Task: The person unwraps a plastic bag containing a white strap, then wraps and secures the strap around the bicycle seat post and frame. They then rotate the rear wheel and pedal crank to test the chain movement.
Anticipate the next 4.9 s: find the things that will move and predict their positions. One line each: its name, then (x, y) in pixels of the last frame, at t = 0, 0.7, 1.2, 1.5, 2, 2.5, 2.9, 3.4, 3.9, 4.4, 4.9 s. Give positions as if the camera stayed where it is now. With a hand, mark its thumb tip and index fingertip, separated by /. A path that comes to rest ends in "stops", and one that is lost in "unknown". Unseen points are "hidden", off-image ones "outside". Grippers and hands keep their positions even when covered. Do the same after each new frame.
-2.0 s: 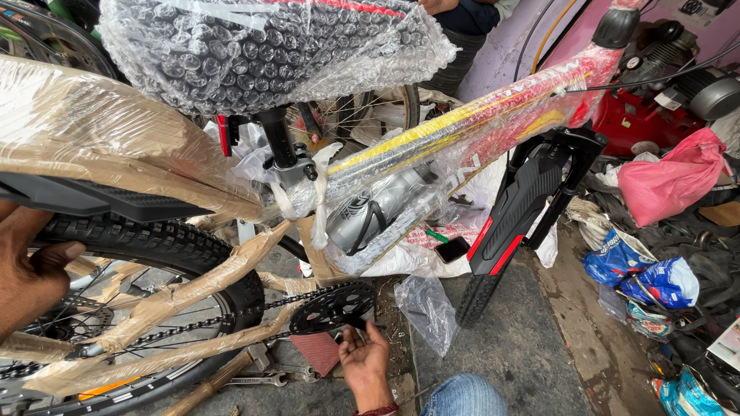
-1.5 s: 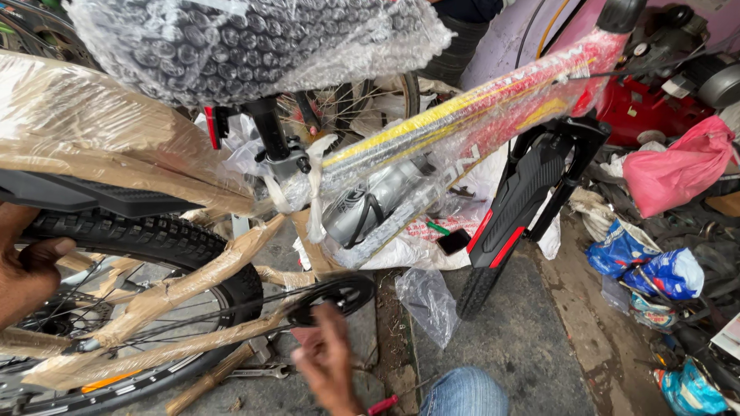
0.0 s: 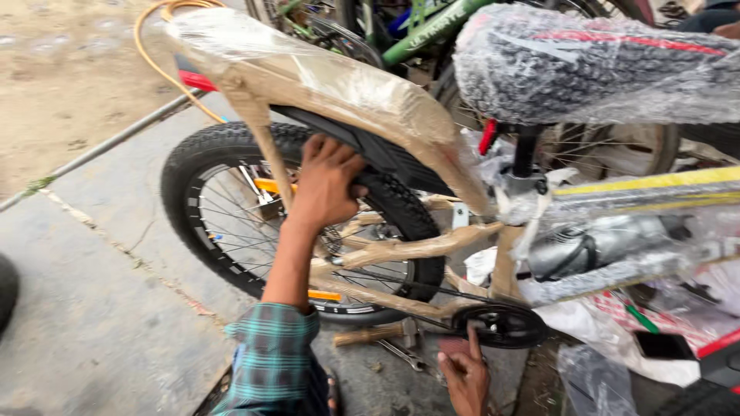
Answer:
black bicycle chain: (405, 283) (403, 279) (398, 273) (398, 274) (394, 275) (398, 273) (396, 278) (391, 274) (388, 273) (391, 270) (386, 276)
left hand: (363, 193)/(361, 170) (355, 188)/(353, 169) (345, 185)/(352, 166) (350, 184)/(353, 167) (351, 185)/(357, 167) (352, 181)/(361, 163) (351, 186)/(359, 166) (348, 186)/(355, 165) (342, 184)/(357, 161) (348, 180)/(356, 160) (357, 185)/(362, 167)
right hand: (454, 356)/(454, 359) (453, 354)/(456, 354) (436, 353)/(445, 349) (475, 353)/(474, 345) (500, 349)/(502, 340) (461, 348)/(458, 345) (558, 374)/(548, 356) (445, 371)/(454, 378) (459, 358)/(465, 349) (454, 351)/(455, 347) (418, 366)/(424, 347)

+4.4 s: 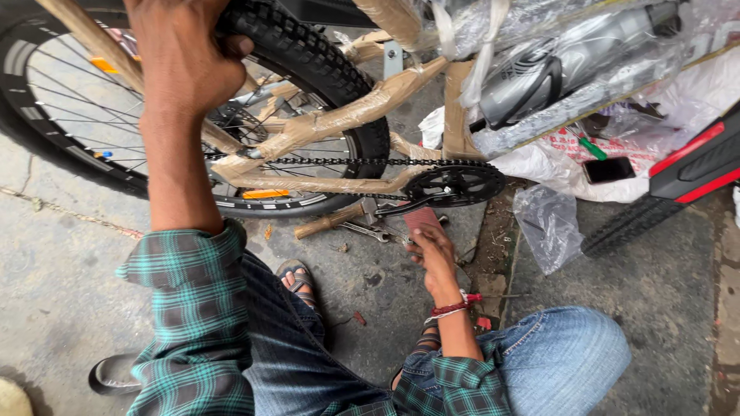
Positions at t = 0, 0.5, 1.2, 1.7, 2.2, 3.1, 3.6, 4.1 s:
black pedal crank with chainring: (454, 185) (453, 201) (460, 194) stops
black bicycle chain: (338, 162) (330, 171) (345, 168) stops
left hand: (231, 50)/(229, 13) (247, 56)/(245, 24) (240, 61)/(233, 29) (241, 60)/(240, 24) (244, 63)/(246, 25) (247, 63)/(246, 33) (247, 64)/(250, 32) (242, 68)/(233, 46)
right hand: (417, 231)/(418, 226) (382, 255)/(386, 235) (426, 235)/(426, 234) (470, 223)/(446, 221) (437, 231)/(430, 212) (518, 236)/(498, 227) (513, 238)/(489, 218) (496, 225)/(483, 215)

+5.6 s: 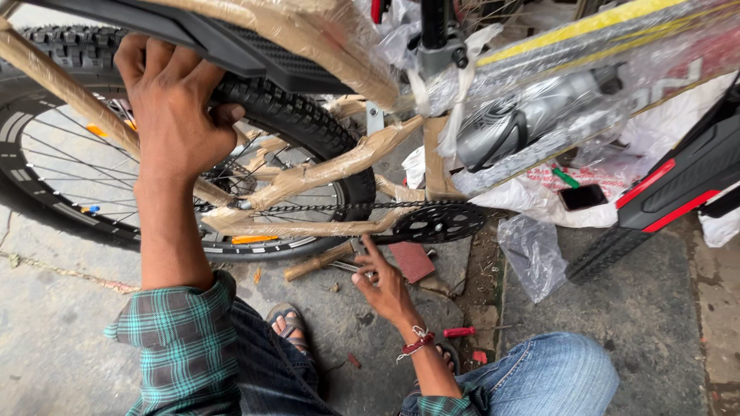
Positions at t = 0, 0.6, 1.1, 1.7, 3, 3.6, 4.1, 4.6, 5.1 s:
left hand: (221, 114)/(218, 82) (223, 118)/(215, 81) (211, 122)/(208, 98) (220, 121)/(216, 94) (221, 115)/(212, 88) (217, 114)/(224, 72) (227, 112)/(228, 66) (240, 109)/(229, 70) (230, 111)/(221, 58)
right hand: (354, 277)/(368, 237) (424, 259)/(462, 237) (371, 280)/(382, 255) (378, 278)/(390, 247) (418, 267)/(443, 247) (391, 275)/(399, 260) (381, 274)/(386, 262) (385, 276)/(386, 272) (404, 264)/(389, 253)

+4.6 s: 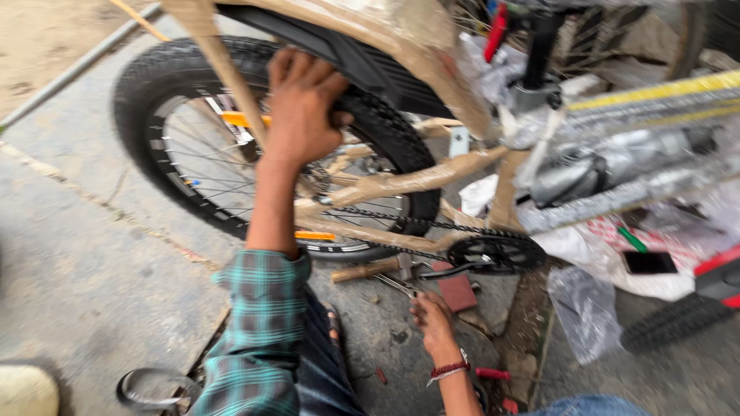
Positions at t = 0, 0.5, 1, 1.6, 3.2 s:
left hand: (341, 116)/(342, 85) (335, 117)/(340, 75) (342, 125)/(347, 82) (333, 123)/(342, 79) (326, 114)/(330, 86)
right hand: (422, 296)/(423, 292) (445, 286)/(431, 273) (432, 289)/(427, 284) (434, 295)/(434, 294) (649, 281)/(615, 267)

